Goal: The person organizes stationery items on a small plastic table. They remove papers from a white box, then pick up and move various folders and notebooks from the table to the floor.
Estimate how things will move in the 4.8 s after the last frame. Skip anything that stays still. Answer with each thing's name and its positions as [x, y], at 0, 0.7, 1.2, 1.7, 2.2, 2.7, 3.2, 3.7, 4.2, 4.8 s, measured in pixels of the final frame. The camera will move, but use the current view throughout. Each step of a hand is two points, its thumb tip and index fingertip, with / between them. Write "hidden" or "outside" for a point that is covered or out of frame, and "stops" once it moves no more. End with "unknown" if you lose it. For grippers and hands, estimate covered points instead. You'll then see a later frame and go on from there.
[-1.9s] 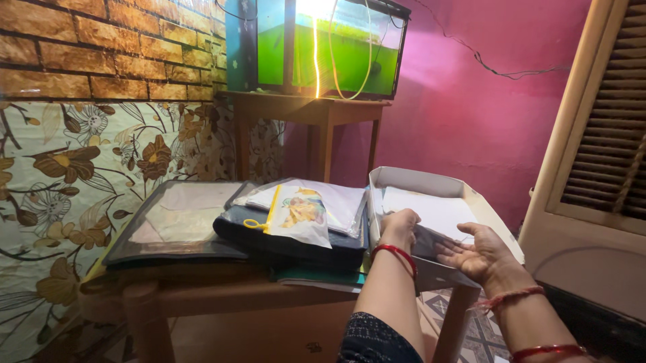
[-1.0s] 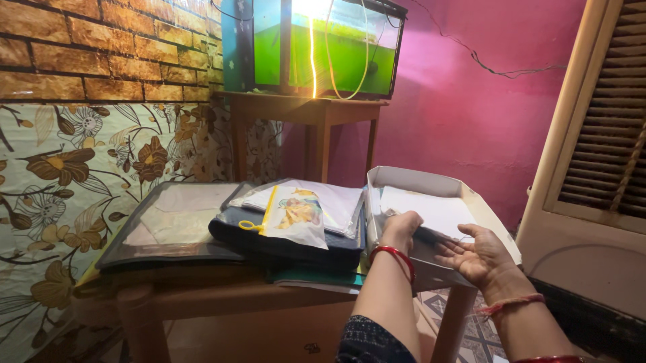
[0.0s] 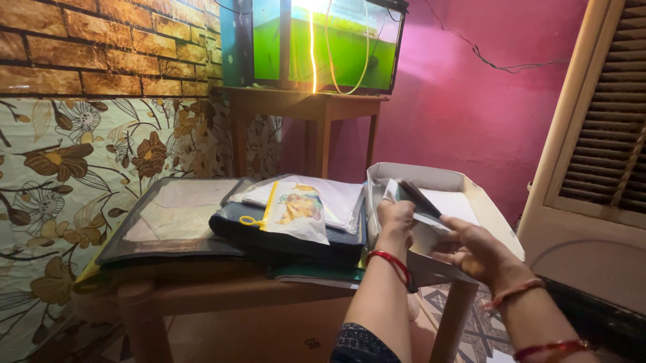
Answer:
stack of white papers: [434, 208] [440, 205] [446, 188] [573, 207] outside outside outside stops
white cardboard box: [444, 220] [444, 220] [444, 220] [444, 220] [444, 220] [444, 220] [444, 220] [433, 225] [519, 237] outside
left hand: [413, 205]/[410, 201] [414, 195]/[394, 207] [410, 199]/[396, 172] [519, 240]/[489, 198] outside/[580, 329] outside [522, 256]/[491, 267] [456, 242]/[453, 252] [527, 277]/[513, 279] outside
right hand: [446, 218]/[437, 226] [464, 227]/[469, 230] [463, 211]/[463, 210] [584, 262]/[570, 258] outside outside [534, 261]/[522, 266] [474, 247]/[470, 260] [542, 284]/[537, 284] outside

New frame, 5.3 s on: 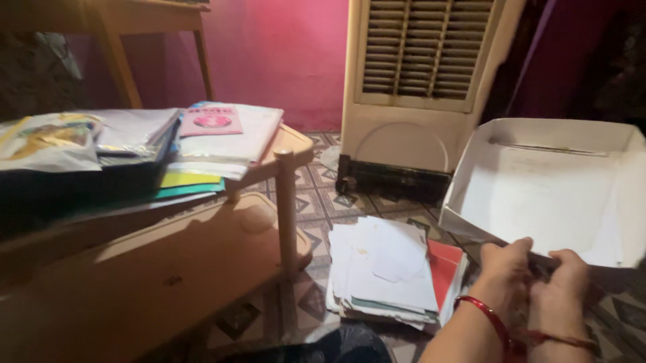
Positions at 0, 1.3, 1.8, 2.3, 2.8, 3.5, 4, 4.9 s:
printed pouch with yellow zipper: [48, 141] [48, 141] [48, 141] [48, 141] [14, 137] [213, 177] [314, 227] hidden
left hand: [527, 234]/[518, 240] [519, 223]/[488, 237] [304, 129]/[299, 134] [77, 132]/[83, 150] [37, 164]/[61, 160] [144, 163]/[152, 164] [273, 231]/[276, 214] [133, 123]/[123, 121]
right hand: [555, 249]/[550, 250] [529, 251]/[523, 256] [343, 137]/[340, 143] [111, 122]/[115, 127] outside/[4, 152] [209, 192]/[215, 182] [309, 223]/[311, 224] [137, 114]/[139, 110]

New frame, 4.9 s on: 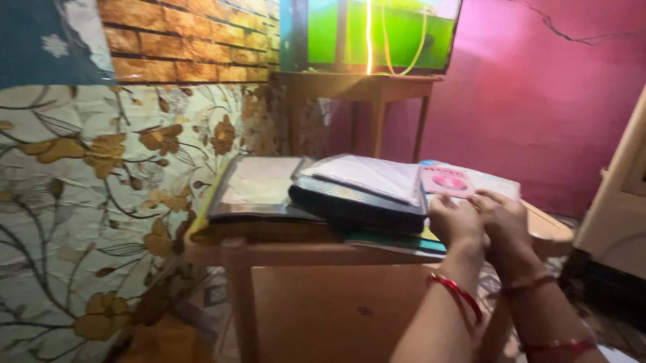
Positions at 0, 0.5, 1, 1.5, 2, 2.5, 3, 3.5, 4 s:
plastic-wrapped pack of white paper: [365, 177] [364, 178] [362, 177] [372, 186] [412, 220] [493, 270] outside outside outside
left hand: [461, 202]/[447, 197] [383, 189]/[381, 192] [385, 195]/[382, 198] [385, 201]/[382, 197] [418, 247]/[418, 254] [465, 285]/[454, 257] [602, 340]/[555, 300] outside [560, 262]/[534, 256]
right hand: [473, 199]/[469, 194] [399, 206]/[403, 200] [394, 208]/[393, 203] [423, 225]/[424, 224] [456, 242]/[454, 245] [529, 327]/[523, 312] outside outside [584, 278]/[573, 272]

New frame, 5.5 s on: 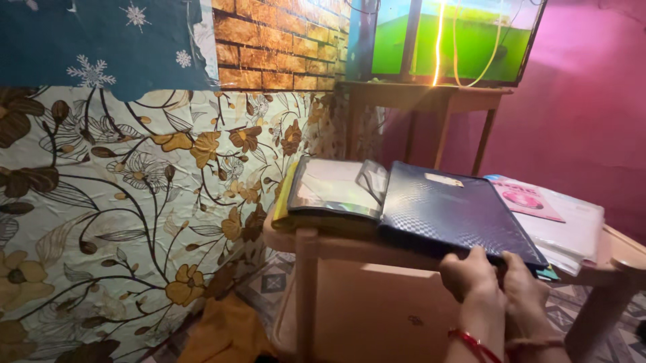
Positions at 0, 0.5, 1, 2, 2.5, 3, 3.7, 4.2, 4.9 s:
navy zippered document case: [454, 214] [465, 217] [470, 229] outside outside outside outside stops
left hand: [479, 248]/[474, 258] [466, 233]/[461, 251] [447, 249]/[441, 248] outside outside outside [623, 282]/[607, 271] [499, 223]/[492, 222] [456, 212]/[450, 210]
right hand: [507, 250]/[502, 256] [505, 247]/[497, 256] [509, 265]/[501, 264] outside outside outside outside [545, 229]/[518, 236] [466, 205]/[471, 210]

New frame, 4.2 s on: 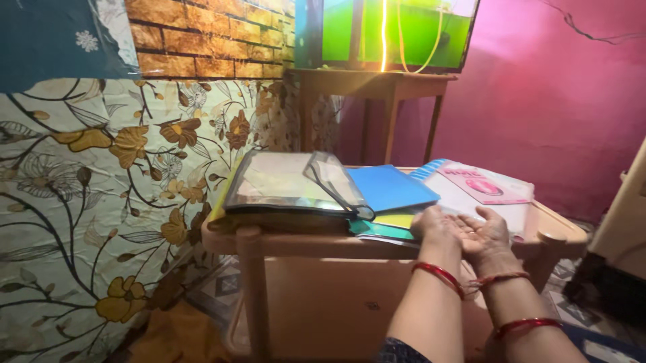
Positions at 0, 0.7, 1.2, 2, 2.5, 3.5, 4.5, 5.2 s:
light blue folder: [389, 188] [388, 183] [407, 184] [458, 186] outside outside hidden hidden
royal blue spiral notebook: hidden hidden hidden [406, 193] [406, 193] [406, 193] [394, 188] [413, 192]
left hand: [438, 204]/[433, 204] [401, 197]/[397, 195] [398, 192]/[395, 193] [444, 205]/[441, 203] [607, 317]/[591, 304] [460, 222]/[454, 226] [401, 205]/[400, 203] [396, 207]/[392, 207]
right hand: [479, 207]/[458, 215] [410, 189]/[416, 193] [425, 192]/[427, 194] [484, 213]/[490, 208] outside [503, 230]/[495, 234] [418, 201]/[420, 203] [448, 202]/[445, 204]

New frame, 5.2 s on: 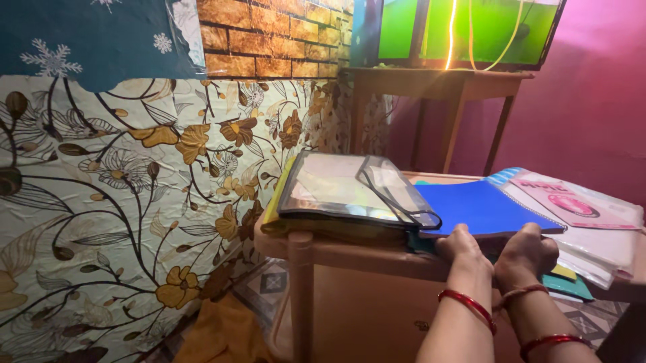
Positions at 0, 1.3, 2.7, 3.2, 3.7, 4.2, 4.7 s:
royal blue spiral notebook: [482, 208] [478, 206] [491, 204] [486, 211] [518, 193] outside outside
left hand: [463, 223]/[457, 223] [465, 233]/[461, 225] [473, 227]/[472, 222] [466, 223]/[457, 214] [496, 234]/[474, 216] outside outside
right hand: [532, 224]/[526, 226] [497, 226]/[528, 231] [521, 233]/[527, 225] [515, 232]/[509, 229] [556, 240]/[563, 228] outside outside

